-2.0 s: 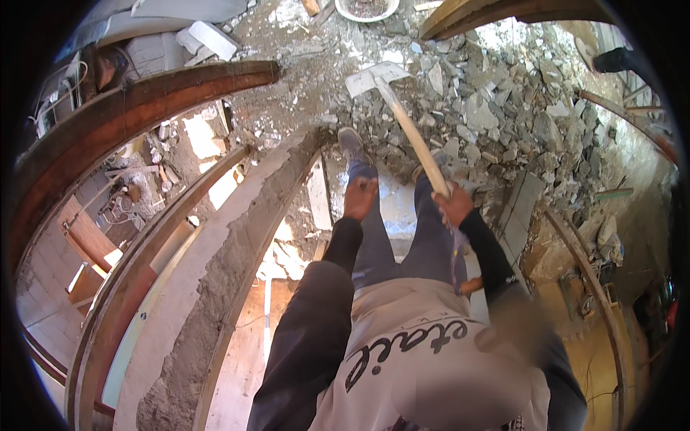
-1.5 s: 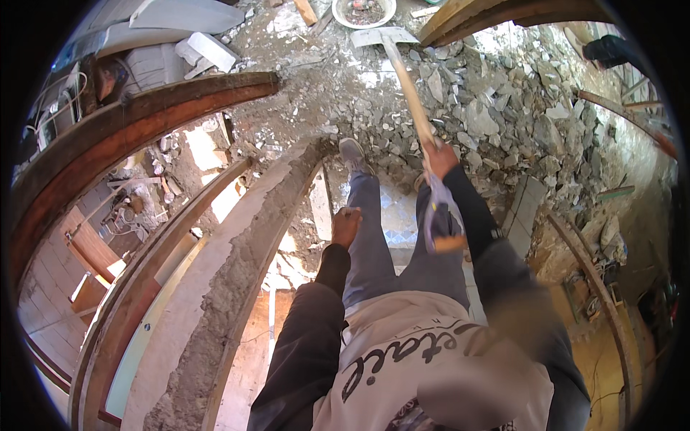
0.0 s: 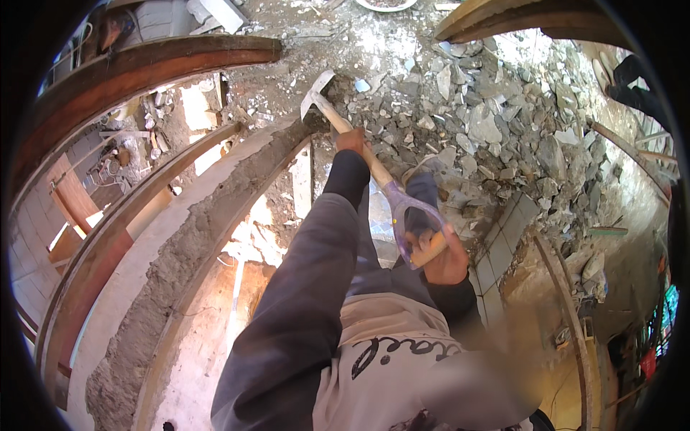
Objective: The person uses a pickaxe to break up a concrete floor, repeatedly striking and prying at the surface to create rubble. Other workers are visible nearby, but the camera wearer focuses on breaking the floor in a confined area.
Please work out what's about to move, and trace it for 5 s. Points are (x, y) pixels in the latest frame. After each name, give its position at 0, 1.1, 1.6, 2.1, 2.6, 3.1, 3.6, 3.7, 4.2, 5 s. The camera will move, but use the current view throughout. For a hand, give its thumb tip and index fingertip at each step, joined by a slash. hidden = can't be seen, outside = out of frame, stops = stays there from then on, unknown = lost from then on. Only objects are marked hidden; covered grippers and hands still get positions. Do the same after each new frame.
shovel with wooden shaft and purple D-handle: (364, 154) (380, 153) (437, 174) (399, 161) (470, 198) (558, 276) (532, 276) (530, 276) (520, 267) (550, 275)
left hand: (365, 129)/(365, 133) (387, 139)/(390, 140) (453, 171)/(453, 171) (413, 153)/(412, 155) (481, 190)/(480, 190) (524, 236)/(496, 217) (530, 231)/(511, 208) (534, 234)/(514, 213) (544, 211)/(526, 186) (602, 197)/(586, 178)
right hand: (453, 222)/(433, 216) (462, 221)/(460, 232) (505, 268)/(504, 257) (467, 229)/(464, 228) (529, 291)/(525, 283) (573, 354)/(576, 332) (507, 369)/(550, 322) (486, 366)/(540, 317) (492, 351)/(546, 290) (523, 348)/(583, 281)

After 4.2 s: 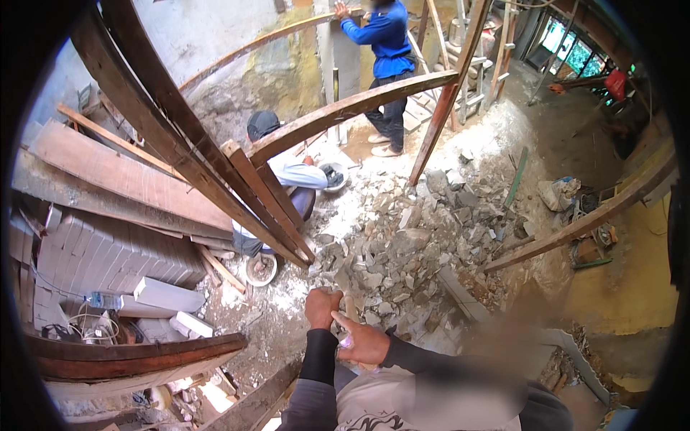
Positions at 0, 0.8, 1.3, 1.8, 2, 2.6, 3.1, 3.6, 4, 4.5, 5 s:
shovel with wooden shaft and purple D-handle: (342, 320) (333, 307) (319, 322) (323, 342) (320, 339) (326, 340) (334, 330) (338, 320) (346, 323) (341, 327) (356, 312)
left hand: (341, 292)/(330, 295) (315, 266)/(309, 271) (294, 278)/(289, 285) (173, 332)/(173, 348) (155, 351)/(145, 367) (148, 338)/(122, 344) (176, 267)/(175, 270) (258, 266)/(257, 260) (358, 314)/(358, 307) (346, 307)/(351, 301) (357, 300)/(362, 296)
right hand: (341, 353)/(336, 312) (342, 336)/(333, 291) (324, 340)/(311, 298) (319, 350)/(301, 316) (317, 349)/(300, 315) (315, 355)/(300, 315) (326, 342)/(310, 306) (322, 331)/(311, 298) (324, 339)/(308, 311) outside outside

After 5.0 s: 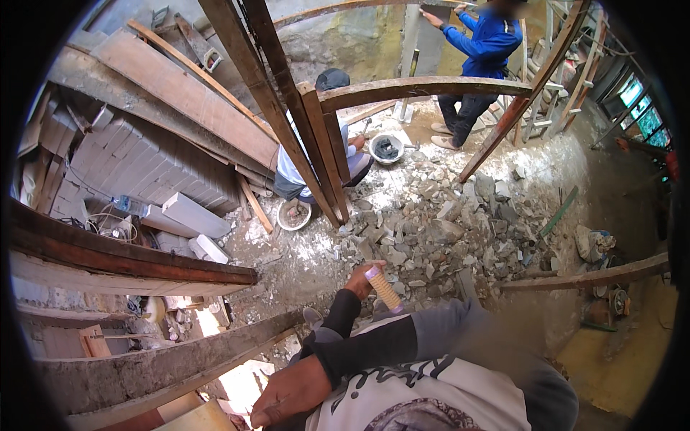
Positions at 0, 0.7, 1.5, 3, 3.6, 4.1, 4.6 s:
shovel with wooden shaft and purple D-handle: (374, 277) (389, 263) (398, 256) (373, 224) (381, 229) stops
left hand: (379, 265)/(385, 264) (393, 252)/(396, 253) (397, 246)/(401, 248) (304, 152)/(300, 135) (300, 157)/(298, 142) (297, 147)/(296, 145) (286, 151)/(297, 141)
right hand: (267, 425)/(281, 423) outside/(239, 430) (340, 349)/(327, 316) (426, 233)/(428, 245) (446, 243)/(452, 244) (437, 247)/(437, 249) (427, 249)/(429, 252)

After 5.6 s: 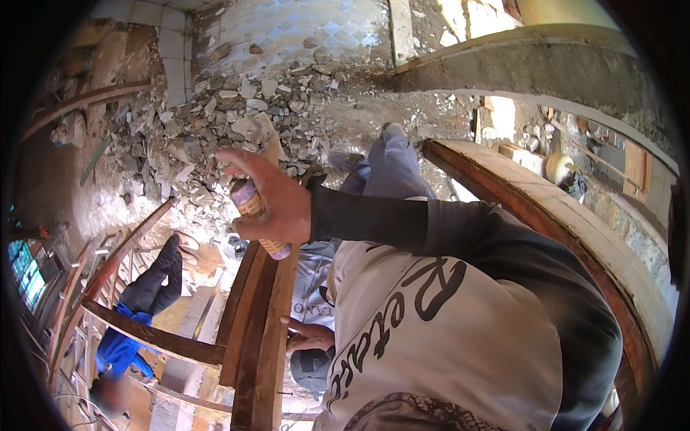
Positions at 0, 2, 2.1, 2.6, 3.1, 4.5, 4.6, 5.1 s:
shovel with wooden shaft and purple D-handle: (264, 167) (414, 141) (417, 140) (408, 133) (344, 155) (389, 135) (390, 137) (363, 146)
left hand: (282, 318)/(275, 336) (406, 130)/(405, 133) (405, 128)/(405, 131) (391, 123)/(391, 125) (338, 145)/(342, 145) (381, 123)/(382, 126) (379, 127)/(381, 129) (366, 138)/(361, 138)
right hand: (241, 225)/(225, 152) (504, 173)/(507, 157) (506, 168)/(509, 153) (511, 140)/(506, 140) (466, 156)/(453, 155) (485, 143)/(486, 138) (484, 140)/(485, 142) (464, 156)/(467, 154)

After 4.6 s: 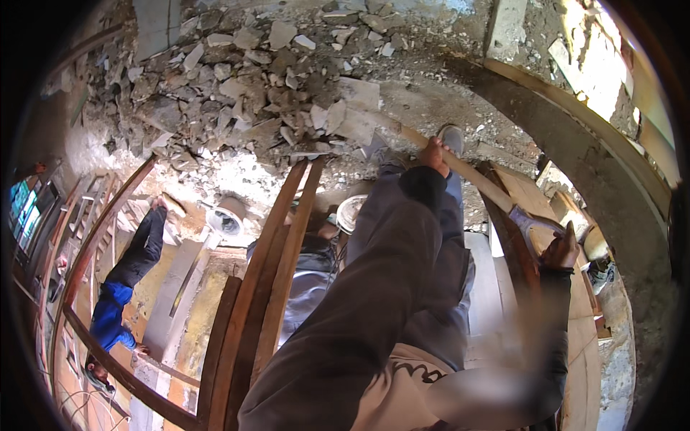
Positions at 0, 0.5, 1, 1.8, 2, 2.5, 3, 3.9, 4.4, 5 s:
shovel with wooden shaft and purple D-handle: (447, 161) (406, 172) (367, 186) (456, 194) (436, 183) (282, 206) (465, 186) (412, 148) (351, 175) (297, 185)
left hand: (436, 137)/(438, 141) (415, 162)/(408, 158) (351, 159)/(355, 162) (446, 164)/(445, 168) (422, 150)/(421, 155) (257, 172)/(255, 171) (459, 161)/(460, 165) (390, 116)/(391, 120) (337, 148)/(340, 149) (294, 156)/(301, 160)
right hand: (560, 230)/(559, 227) (530, 240)/(532, 231) (497, 269)/(504, 262) (544, 300)/(539, 302) (537, 287)/(524, 292) (458, 278)/(454, 286) (544, 294)/(567, 285) (527, 201)/(519, 205) (509, 241)/(495, 238) (473, 270)/(457, 260)

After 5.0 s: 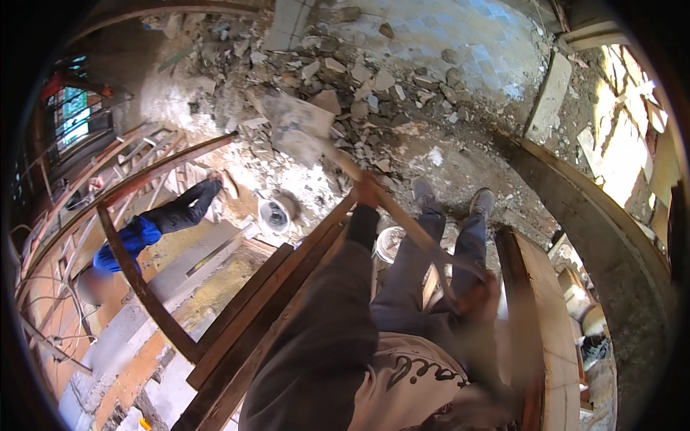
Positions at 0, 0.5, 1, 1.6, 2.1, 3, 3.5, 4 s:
shovel with wooden shaft and purple D-handle: (372, 189) (487, 228) (452, 186) (416, 195) (330, 166) (450, 178) (425, 190) (320, 169)
left hand: (369, 172)/(373, 178) (488, 214)/(487, 218) (444, 167)/(445, 167) (411, 181)/(410, 181) (322, 148)/(320, 144) (432, 152)/(434, 156) (416, 174)/(417, 176) (304, 140)/(305, 145)
right hand: (481, 272)/(471, 267) (561, 316)/(549, 319) (534, 236)/(523, 231) (503, 284)/(499, 289) (410, 247)/(414, 234) (525, 229)/(525, 221) (521, 251)/(509, 257) (407, 225)/(407, 225)

